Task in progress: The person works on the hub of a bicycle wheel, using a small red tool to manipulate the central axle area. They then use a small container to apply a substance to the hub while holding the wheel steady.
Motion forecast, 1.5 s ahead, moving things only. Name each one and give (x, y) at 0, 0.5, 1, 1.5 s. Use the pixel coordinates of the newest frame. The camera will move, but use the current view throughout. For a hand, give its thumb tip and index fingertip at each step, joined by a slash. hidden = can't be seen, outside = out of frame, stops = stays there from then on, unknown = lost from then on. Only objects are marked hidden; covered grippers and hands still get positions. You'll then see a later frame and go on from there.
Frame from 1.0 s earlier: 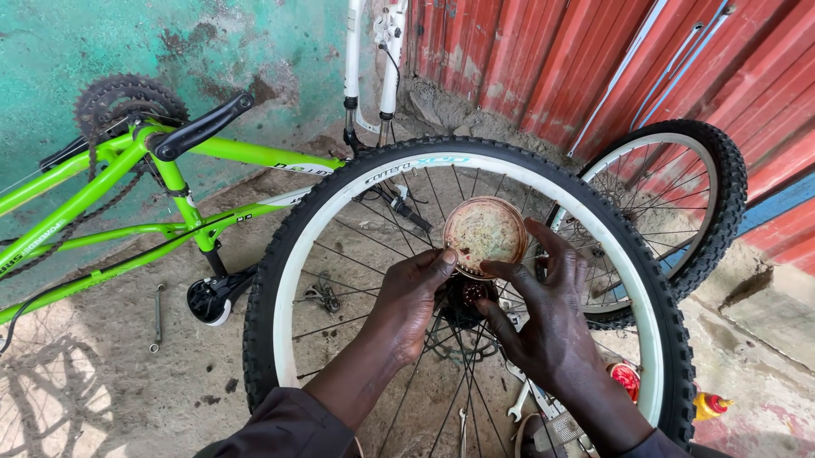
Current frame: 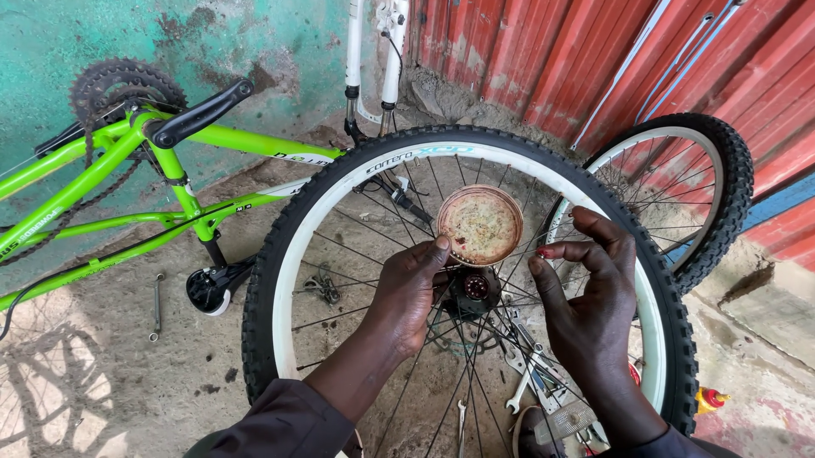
right hand: (532, 266)/(544, 262) (503, 293)/(512, 290) (504, 296)/(514, 292) (473, 318)/(484, 294)

